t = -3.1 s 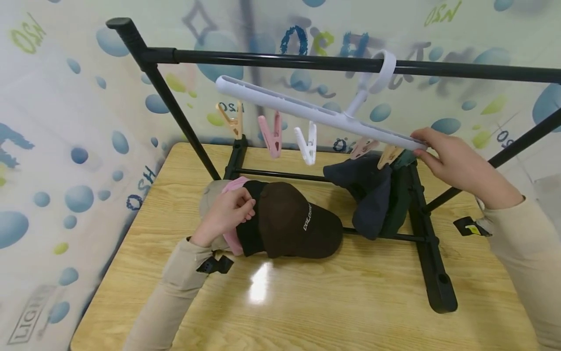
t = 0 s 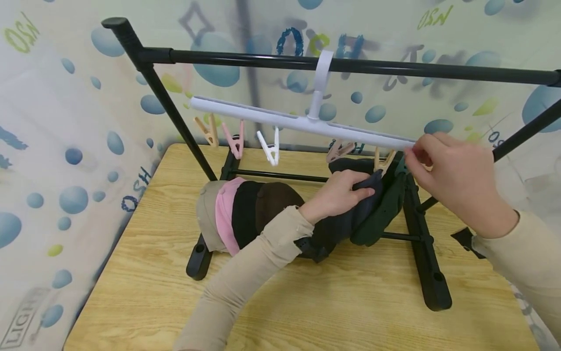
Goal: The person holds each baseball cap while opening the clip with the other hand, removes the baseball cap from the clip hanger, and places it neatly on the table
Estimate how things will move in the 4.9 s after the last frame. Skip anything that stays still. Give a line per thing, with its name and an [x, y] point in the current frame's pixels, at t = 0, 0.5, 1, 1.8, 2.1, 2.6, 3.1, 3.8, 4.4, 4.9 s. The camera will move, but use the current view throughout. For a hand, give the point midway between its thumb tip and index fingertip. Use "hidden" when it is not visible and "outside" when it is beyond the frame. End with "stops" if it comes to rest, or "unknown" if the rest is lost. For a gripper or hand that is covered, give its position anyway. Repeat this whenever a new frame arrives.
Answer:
lavender clip hanger: [312, 127] [311, 129] [316, 128] [324, 128] [329, 126] [332, 128] [341, 124] [354, 123] stops
navy baseball cap: [342, 214] [345, 213] [347, 214] [353, 216] [338, 221] [326, 214] [321, 215] [323, 222] [319, 221] [318, 220]
left hand: [371, 188] [372, 187] [368, 195] [363, 200] [351, 199] [329, 192] [315, 183] [298, 193] [290, 196] [285, 197]
right hand: [408, 156] [389, 166] [389, 160] [392, 152] [397, 147] [399, 149] [411, 137] [414, 137] [424, 142] [428, 143]

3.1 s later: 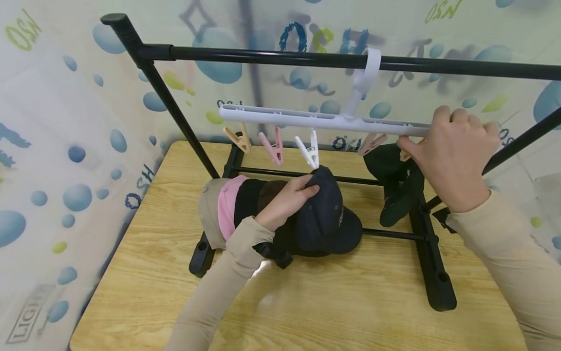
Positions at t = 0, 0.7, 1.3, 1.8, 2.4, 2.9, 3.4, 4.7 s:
lavender clip hanger: [345, 122] [359, 121] [358, 122] [358, 119] [351, 121] [340, 118] [338, 119] [325, 119]
navy baseball cap: [324, 214] [326, 221] [322, 220] [321, 220] [323, 221] [308, 199] stops
dark green baseball cap: [399, 183] [399, 183] [399, 183] [399, 183] [399, 183] [399, 183] [403, 194] [386, 216]
left hand: [318, 182] [301, 192] [292, 195] [287, 195] [294, 192] [342, 194] [393, 195] [393, 197]
right hand: [418, 135] [421, 135] [431, 140] [435, 141] [436, 141] [427, 143] [423, 152] [415, 157]

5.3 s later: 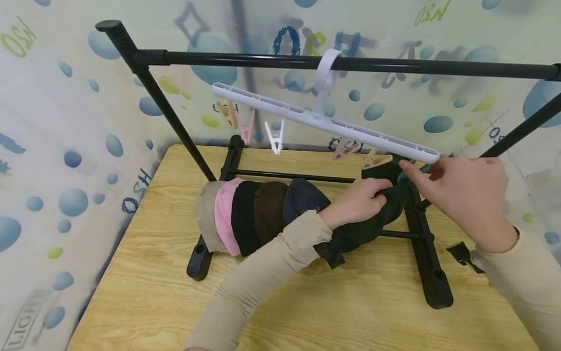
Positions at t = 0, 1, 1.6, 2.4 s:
lavender clip hanger: [318, 120] [311, 124] [330, 124] [321, 121]
dark green baseball cap: [377, 213] [381, 208] [358, 215] [343, 215]
left hand: [387, 193] [386, 190] [365, 187] [339, 187]
right hand: [416, 178] [425, 161] [443, 150] [434, 150]

